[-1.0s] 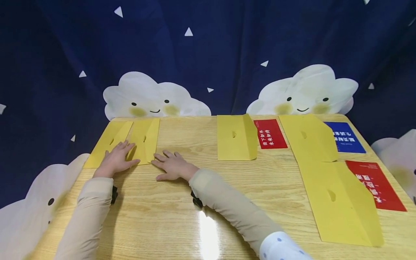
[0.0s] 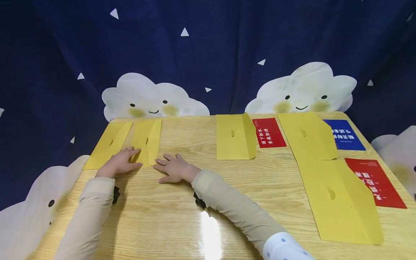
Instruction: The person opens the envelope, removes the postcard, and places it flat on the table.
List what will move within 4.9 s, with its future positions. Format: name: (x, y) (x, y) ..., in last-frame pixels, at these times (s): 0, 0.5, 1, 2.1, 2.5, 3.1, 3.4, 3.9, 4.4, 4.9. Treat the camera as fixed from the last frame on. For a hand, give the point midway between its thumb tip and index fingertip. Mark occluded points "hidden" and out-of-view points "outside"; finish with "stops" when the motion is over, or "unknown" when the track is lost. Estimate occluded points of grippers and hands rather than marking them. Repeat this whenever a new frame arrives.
yellow envelope: (145, 142) (148, 144) (151, 148) (161, 156) (165, 159) (173, 162) (175, 163) (180, 168) (184, 172) (184, 172)
left hand: (142, 156) (146, 159) (148, 164) (157, 174) (162, 177) (170, 181) (173, 183) (177, 187) (182, 192) (178, 180)

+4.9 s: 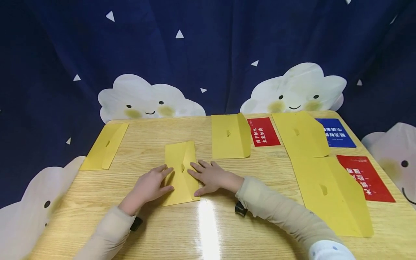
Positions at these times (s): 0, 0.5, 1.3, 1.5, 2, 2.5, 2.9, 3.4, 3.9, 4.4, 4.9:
yellow envelope: (181, 171) (182, 173) (188, 184) (190, 186) (194, 193) (198, 196) (204, 197) (213, 197) (221, 198) (226, 197) (227, 196)
left hand: (175, 179) (175, 177) (183, 189) (184, 191) (188, 197) (192, 200) (198, 202) (206, 201) (215, 201) (221, 197) (228, 186)

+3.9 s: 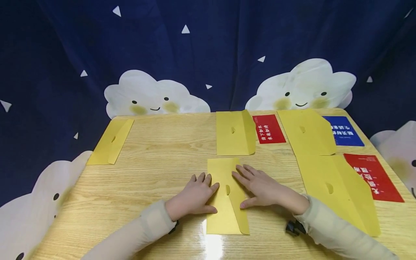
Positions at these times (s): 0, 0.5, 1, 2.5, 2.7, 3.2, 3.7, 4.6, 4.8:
left hand: (220, 197) (225, 193) (233, 183) (234, 186) stops
right hand: (237, 190) (240, 191) (242, 190) (241, 189) (240, 188) (244, 185) (247, 179) (255, 185) (253, 189)

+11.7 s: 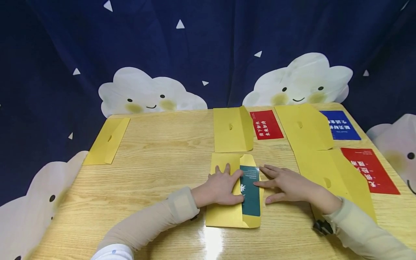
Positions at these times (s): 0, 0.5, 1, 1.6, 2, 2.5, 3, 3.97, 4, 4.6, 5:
yellow envelope: (229, 188) (229, 188) (228, 188) (229, 188) (229, 189) (226, 189) (219, 190) (200, 190) (199, 190) (184, 186) (182, 180)
dark green postcard: (248, 190) (250, 189) (250, 187) (253, 184) (258, 183) (266, 182) (266, 178) (254, 179) (254, 179) (240, 176) (233, 170)
left hand: (245, 185) (245, 185) (245, 185) (245, 185) (245, 186) (242, 188) (233, 187) (212, 187) (211, 187) (195, 183) (192, 176)
right hand: (261, 192) (262, 189) (260, 181) (265, 175) (269, 174) (277, 172) (280, 170) (267, 169) (266, 169) (252, 166) (246, 160)

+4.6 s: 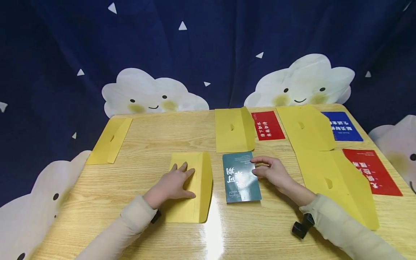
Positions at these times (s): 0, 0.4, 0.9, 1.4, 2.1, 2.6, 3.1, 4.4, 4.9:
yellow envelope: (186, 186) (184, 179) (184, 172) (184, 161) (183, 152) (183, 152) hidden (170, 133) (170, 133)
dark green postcard: (241, 176) (234, 170) (230, 164) (227, 154) (223, 144) (223, 142) (221, 136) (204, 131) (203, 133)
left hand: (197, 183) (194, 176) (193, 168) (193, 157) (192, 147) (185, 166) unknown
right hand: (253, 166) (247, 160) (243, 154) (240, 144) (236, 136) (237, 134) (234, 129) (214, 124) (216, 125)

